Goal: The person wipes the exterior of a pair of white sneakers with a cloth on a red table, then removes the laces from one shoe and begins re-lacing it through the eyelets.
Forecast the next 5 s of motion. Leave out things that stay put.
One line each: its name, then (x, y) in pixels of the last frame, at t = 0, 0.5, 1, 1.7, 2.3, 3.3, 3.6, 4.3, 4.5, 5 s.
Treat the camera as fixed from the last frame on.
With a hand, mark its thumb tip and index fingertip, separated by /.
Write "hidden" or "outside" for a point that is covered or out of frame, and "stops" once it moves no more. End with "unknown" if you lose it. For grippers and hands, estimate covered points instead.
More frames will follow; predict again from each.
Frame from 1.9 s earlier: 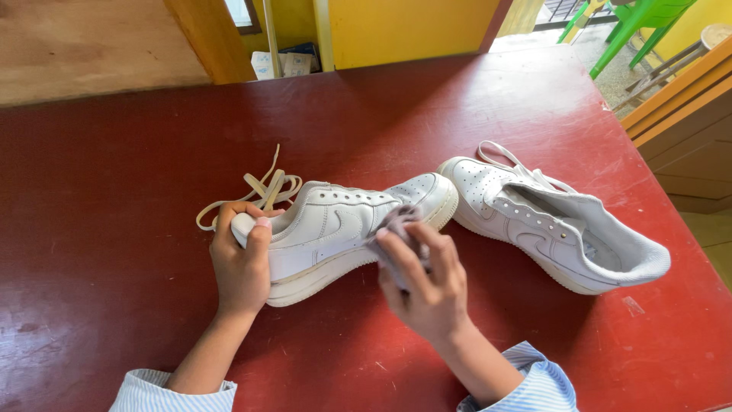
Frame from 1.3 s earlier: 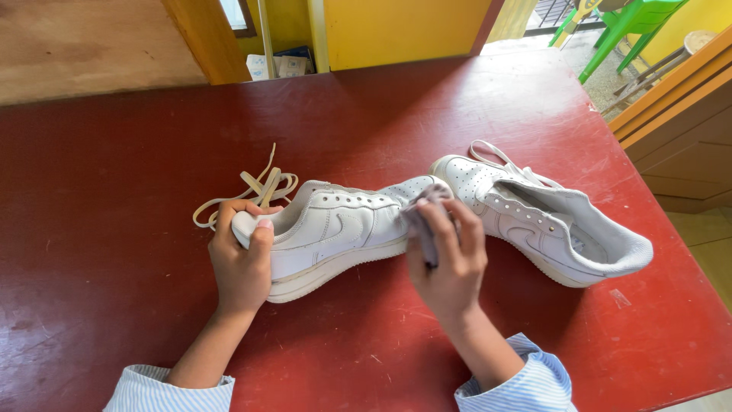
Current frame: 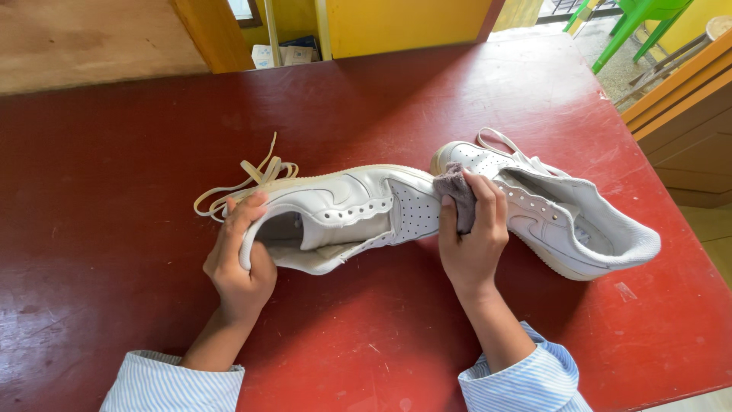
gray cloth: (455, 196) (450, 193) (328, 224) (393, 203) (406, 196) (364, 210) (392, 203) (339, 225) (405, 193) (376, 206)
left hand: (246, 235)/(259, 204) (274, 264)/(275, 229) (271, 265)/(284, 216) (272, 263)/(287, 221) (276, 268)/(292, 226) (275, 271)/(291, 226) (276, 271)/(292, 226) (284, 276)/(304, 232) stops
right hand: (448, 196)/(467, 172) (442, 197)/(460, 170) (325, 248)/(320, 212) (391, 218)/(385, 185) (397, 207)/(388, 179) (364, 235)/(345, 208) (383, 225)/(377, 192) (339, 254)/(322, 227) (401, 205)/(397, 175) (376, 226)/(365, 197)

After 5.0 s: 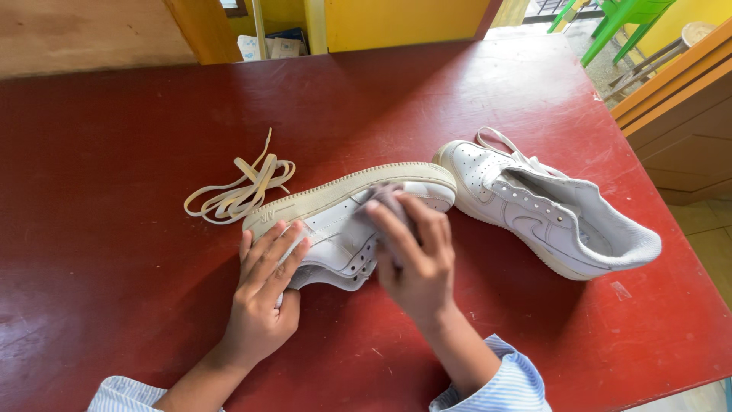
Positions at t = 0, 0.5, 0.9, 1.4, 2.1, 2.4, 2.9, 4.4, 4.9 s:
white sneaker: (341, 223) (341, 218) (344, 222) (343, 222) (347, 221) (352, 226) (342, 237) (304, 219) (304, 219)
white sneaker: (547, 212) (547, 212) (547, 212) (547, 212) (547, 212) (547, 212) (547, 212) (470, 241) (434, 263)
gray cloth: (385, 214) (366, 225) (403, 207) (422, 199) (384, 223) (414, 208) (409, 226) (568, 279) (548, 279)
left hand: (282, 283)/(307, 240) (283, 284)/(307, 239) (286, 282)/(308, 237) (281, 271)/(305, 231) (292, 269)/(317, 230) (286, 270)/(316, 231) (262, 264)/(283, 215) (441, 263)/(467, 204) (399, 246)/(443, 228)
right hand: (384, 235)/(376, 205) (362, 257)/(347, 226) (392, 233)/(388, 200) (417, 214)/(422, 183) (383, 246)/(375, 219) (411, 226)/(408, 195) (408, 249)/(401, 213) (581, 276)/(570, 252) (531, 297)/(563, 266)

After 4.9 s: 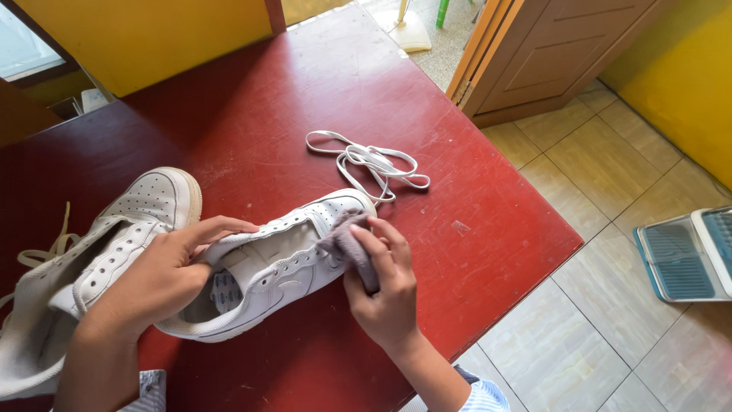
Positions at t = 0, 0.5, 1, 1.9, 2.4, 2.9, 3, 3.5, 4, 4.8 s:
white sneaker: (269, 268) (278, 270) (300, 263) (264, 273) stops
gray cloth: (353, 245) (315, 249) (316, 252) (322, 242) (302, 255) (303, 258) (304, 257) (323, 255) (340, 244) (307, 258)
left hand: (202, 274)/(253, 234) (292, 333)/(278, 239) (294, 301)/(268, 240) (192, 314)/(152, 301) (185, 319)/(149, 313) (182, 321)/(150, 309) (182, 321)/(150, 309) (179, 320)/(144, 307) (184, 320)/(150, 308) (185, 321)/(149, 312)
right hand: (350, 266)/(355, 229) (318, 268)/(310, 239) (328, 263)/(319, 242) (328, 257)/(311, 233) (307, 280)/(290, 257) (307, 281)/(283, 264) (295, 284)/(288, 264) (310, 259)/(315, 237) (328, 245)/(328, 220) (307, 265)/(307, 237)

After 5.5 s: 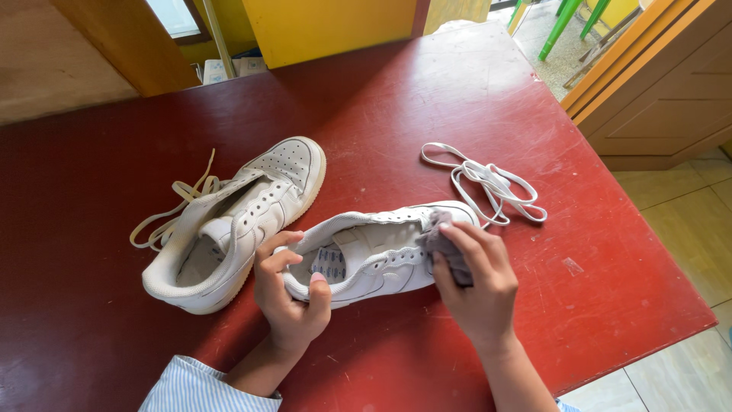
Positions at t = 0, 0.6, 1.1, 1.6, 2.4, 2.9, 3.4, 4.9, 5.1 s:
gray cloth: (447, 245) (465, 240) (453, 243) (467, 239) (465, 240) (471, 239) (476, 234) (448, 248) (464, 246)
right hand: (439, 252)/(449, 226) (453, 243)/(466, 219) (444, 252)/(455, 228) (456, 247)/(466, 224) (456, 239)/(468, 218) (456, 239)/(469, 217) (464, 235)/(476, 214) (440, 253)/(446, 235) (457, 244)/(468, 228)

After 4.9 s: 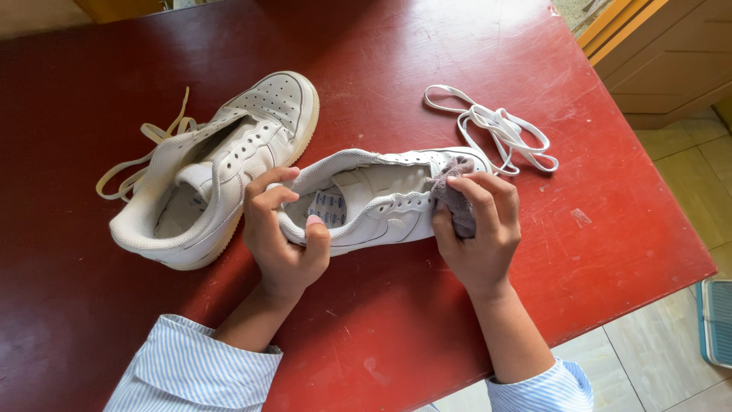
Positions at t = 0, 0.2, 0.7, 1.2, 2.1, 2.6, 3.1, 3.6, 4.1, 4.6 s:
gray cloth: (455, 196) (472, 194) (447, 204) (456, 194) (489, 181) (470, 189) (474, 193) (464, 195) (476, 189) (487, 185)
right hand: (445, 201)/(455, 180) (464, 192)/(478, 173) (439, 208)/(449, 181) (452, 201)/(463, 176) (474, 181)/(495, 152) (461, 191)/(474, 160) (463, 197)/(479, 166) (455, 199)/(470, 170) (469, 190)/(484, 161) (476, 183)/(494, 158)

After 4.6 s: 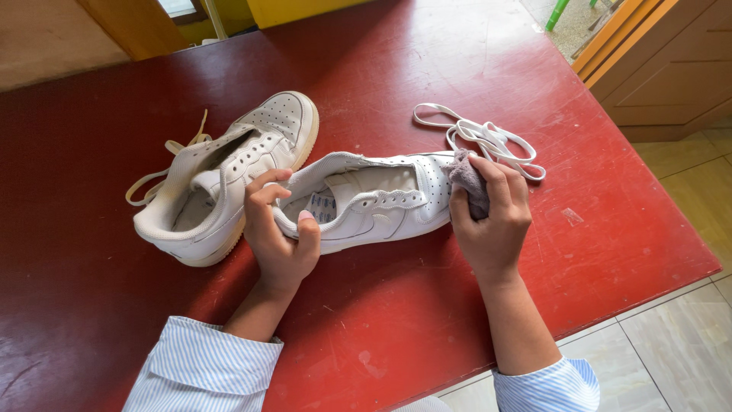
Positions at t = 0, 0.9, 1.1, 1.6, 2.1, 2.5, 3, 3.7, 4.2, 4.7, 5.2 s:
gray cloth: (469, 183) (467, 183) (466, 186) (471, 183) (464, 184) (449, 191) (457, 189) (477, 180) (472, 180) stops
right hand: (459, 183)/(472, 158) (460, 183)/(473, 158) (457, 185)/(471, 159) (459, 183)/(473, 154) (453, 185)/(469, 158) (440, 192)/(451, 165) (447, 189)/(462, 162) (469, 184)/(485, 157) (456, 183)/(477, 153) (451, 185)/(471, 156) (455, 184)/(477, 156)

